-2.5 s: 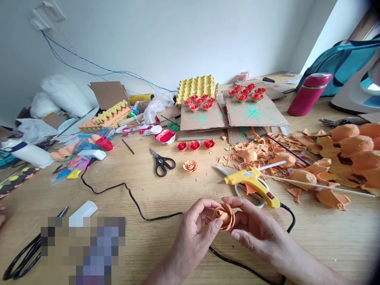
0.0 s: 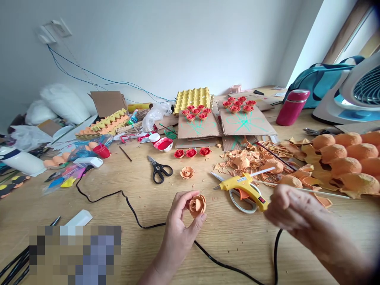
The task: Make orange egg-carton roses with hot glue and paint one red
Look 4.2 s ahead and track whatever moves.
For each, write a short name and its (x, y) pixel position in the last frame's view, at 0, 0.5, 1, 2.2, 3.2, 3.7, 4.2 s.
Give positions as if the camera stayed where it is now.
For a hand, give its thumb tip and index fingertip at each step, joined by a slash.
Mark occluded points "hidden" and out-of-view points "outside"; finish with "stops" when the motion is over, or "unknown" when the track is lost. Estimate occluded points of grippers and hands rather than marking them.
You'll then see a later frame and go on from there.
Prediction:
yellow hot glue gun: (242, 185) (242, 185) (242, 185) (252, 181) (247, 182) (244, 182) (242, 183)
left hand: (202, 211)/(198, 195) (199, 211)/(199, 196) (197, 209)/(200, 195) (194, 203)/(192, 191) (197, 204)/(195, 192) (196, 204)/(195, 192) (194, 205)/(194, 192)
right hand: (286, 193)/(282, 212) (311, 164)/(314, 180) (282, 139)/(275, 139) (266, 209)/(252, 197) (255, 200)/(256, 203) (255, 201)/(255, 204) (248, 205)/(252, 201)

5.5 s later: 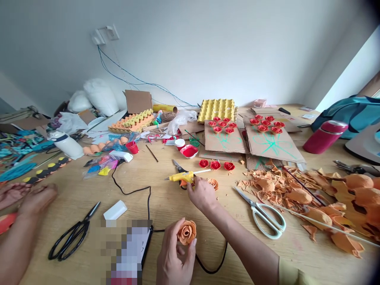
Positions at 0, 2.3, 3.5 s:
orange egg-carton rose: (186, 232) (237, 216) (238, 214)
yellow hot glue gun: (185, 178) (185, 176) (176, 177)
left hand: (189, 237)/(184, 221) (236, 225)/(236, 211) (199, 174)/(196, 168)

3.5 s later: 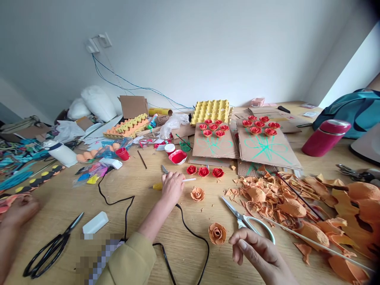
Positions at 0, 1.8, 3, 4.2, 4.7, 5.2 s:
yellow hot glue gun: (160, 186) (169, 189) stops
small dish of red paint: (178, 157) (179, 152) (238, 170) (218, 200) (206, 205) (189, 215)
left hand: (186, 182)/(184, 176) (179, 153)/(177, 148) (240, 193)/(232, 149) (218, 215)/(220, 180) (208, 220)/(210, 182) (189, 231)/(193, 193)
right hand: (239, 239)/(229, 249) (249, 238)/(237, 245) unknown

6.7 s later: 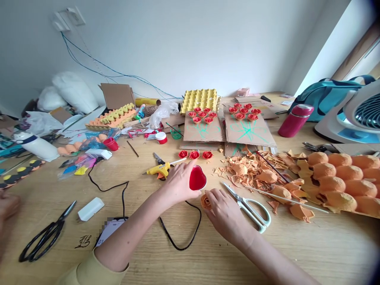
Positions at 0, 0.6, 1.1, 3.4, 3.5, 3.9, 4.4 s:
orange egg-carton rose: (206, 202) (231, 229) (230, 227) (166, 202) stops
small dish of red paint: (197, 179) (217, 187) (216, 188) (216, 186) (215, 186) (214, 187) (214, 183)
left hand: (198, 190)/(198, 161) (216, 199)/(218, 171) (216, 202)/(216, 174) (203, 202)/(206, 196) (202, 204)/(203, 192) (207, 201)/(203, 183) (207, 196)/(205, 179)
right hand: (207, 207)/(204, 199) (230, 234)/(226, 217) (228, 235)/(224, 214) unknown

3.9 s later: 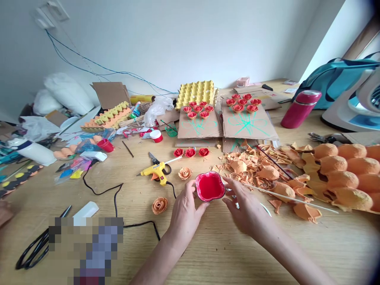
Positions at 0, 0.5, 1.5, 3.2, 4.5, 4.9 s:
orange egg-carton rose: (185, 173) (185, 173) (186, 173) (235, 246) (217, 225) (218, 225)
white-handled scissors: (252, 204) (252, 204) (259, 213) (279, 219) stops
long dark paintbrush: (274, 162) (274, 162) (274, 162) (273, 160) (276, 177) (285, 177)
left hand: (203, 202)/(198, 183) (203, 197)/(200, 179) (183, 180)/(187, 170) (230, 254)/(239, 231) (219, 236)/(220, 213) (220, 237)/(222, 217)
right hand: (226, 197)/(219, 180) (223, 190)/(218, 176) (265, 219)/(266, 217) (270, 164)/(270, 157) (259, 175)/(251, 175) (271, 174)/(265, 172)

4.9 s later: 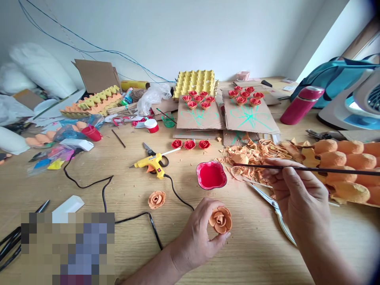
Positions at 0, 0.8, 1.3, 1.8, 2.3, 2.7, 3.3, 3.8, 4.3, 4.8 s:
orange egg-carton rose: (220, 219) (226, 222) (228, 222) (228, 222) (228, 222) (228, 222) (228, 222) (228, 222) (227, 221) (224, 225)
long dark paintbrush: (306, 169) (350, 174) (379, 178) outside outside outside outside outside (292, 178) (261, 169)
left hand: (223, 232)/(226, 211) (228, 224)/(240, 216) (286, 178)/(283, 175) (273, 151)/(266, 149) unknown
right hand: (284, 166)/(277, 164) (304, 163)/(294, 158) (323, 161)/(306, 155) outside outside outside outside (364, 165)/(355, 160) (271, 178)/(268, 169) (236, 179)/(230, 178)

